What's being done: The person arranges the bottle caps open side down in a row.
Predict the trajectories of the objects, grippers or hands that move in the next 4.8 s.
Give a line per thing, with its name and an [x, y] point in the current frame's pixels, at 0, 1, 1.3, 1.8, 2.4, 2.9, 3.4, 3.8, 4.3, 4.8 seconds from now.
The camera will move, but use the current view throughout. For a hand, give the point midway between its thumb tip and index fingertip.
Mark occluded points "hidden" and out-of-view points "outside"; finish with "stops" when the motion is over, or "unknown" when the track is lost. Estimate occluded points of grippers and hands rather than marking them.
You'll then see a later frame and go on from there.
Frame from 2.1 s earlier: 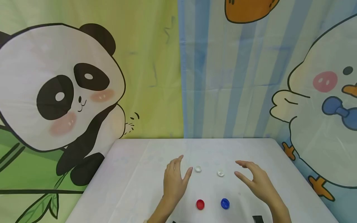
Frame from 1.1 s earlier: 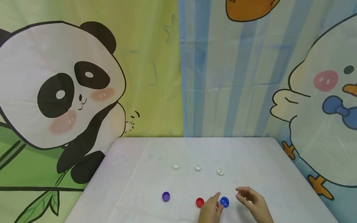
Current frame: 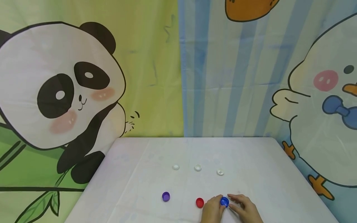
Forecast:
blue bottle cap: [224, 202] [226, 202] [226, 200] [227, 197] [226, 193] [226, 194] stops
left hand: [224, 202] [224, 202] [226, 203] [226, 199] [225, 194] [224, 197] [221, 193] [224, 199] stops
right hand: [227, 202] [227, 203] [228, 202] [230, 198] [229, 194] [228, 196] stops

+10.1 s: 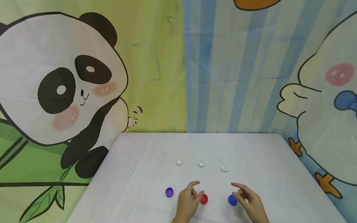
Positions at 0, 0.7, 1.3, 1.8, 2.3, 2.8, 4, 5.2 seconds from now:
red bottle cap: [204, 199] [204, 199] [203, 200] [203, 197] [205, 187] [207, 187] [204, 190] [203, 188]
left hand: [201, 189] [198, 198] [201, 201] [200, 199] [202, 190] [203, 189] [201, 192] [200, 189]
right hand: [231, 189] [204, 199] [204, 201] [203, 199] [206, 189] stops

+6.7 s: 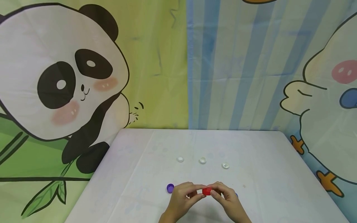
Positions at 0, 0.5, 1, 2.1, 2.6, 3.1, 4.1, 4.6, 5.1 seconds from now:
red bottle cap: [207, 191] [207, 189] [208, 190] [200, 187] [199, 190] [199, 193] stops
left hand: [204, 193] [204, 192] [204, 192] [198, 189] [197, 192] [197, 195] [188, 186] [161, 180] [165, 190]
right hand: [208, 190] [208, 190] [208, 191] [200, 189] [199, 193] [199, 195] [197, 188] [175, 184] [167, 186]

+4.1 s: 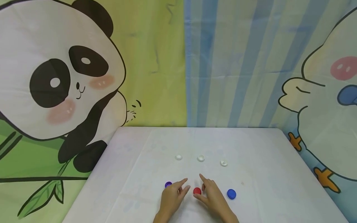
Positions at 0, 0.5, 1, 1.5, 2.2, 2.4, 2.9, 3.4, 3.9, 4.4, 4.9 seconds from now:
purple bottle cap: [168, 185] [168, 185] [168, 185] [167, 187] [174, 177] [179, 173] [190, 176] [192, 177] [192, 179] [193, 178] [195, 176]
left hand: [187, 185] [159, 178] [163, 188] [165, 189] [171, 178] [175, 175] [186, 177] [188, 178] [188, 180] [190, 179] [191, 178]
right hand: [195, 186] [173, 182] [165, 184] [166, 187] [174, 178] [179, 175] [191, 177] [193, 178] [191, 180] [193, 180] [195, 177]

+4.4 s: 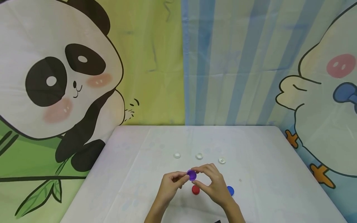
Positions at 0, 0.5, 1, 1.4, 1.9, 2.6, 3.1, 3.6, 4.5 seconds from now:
purple bottle cap: [191, 175] [193, 174] [192, 172] [195, 174] [196, 177] [199, 174] [196, 174] [189, 175] [170, 184]
left hand: [188, 177] [190, 176] [189, 174] [191, 176] [192, 179] [193, 177] [192, 176] [185, 177] [167, 187]
right hand: [191, 177] [194, 175] [195, 175] [196, 177] [197, 177] [199, 175] [197, 175] [189, 176] [170, 186]

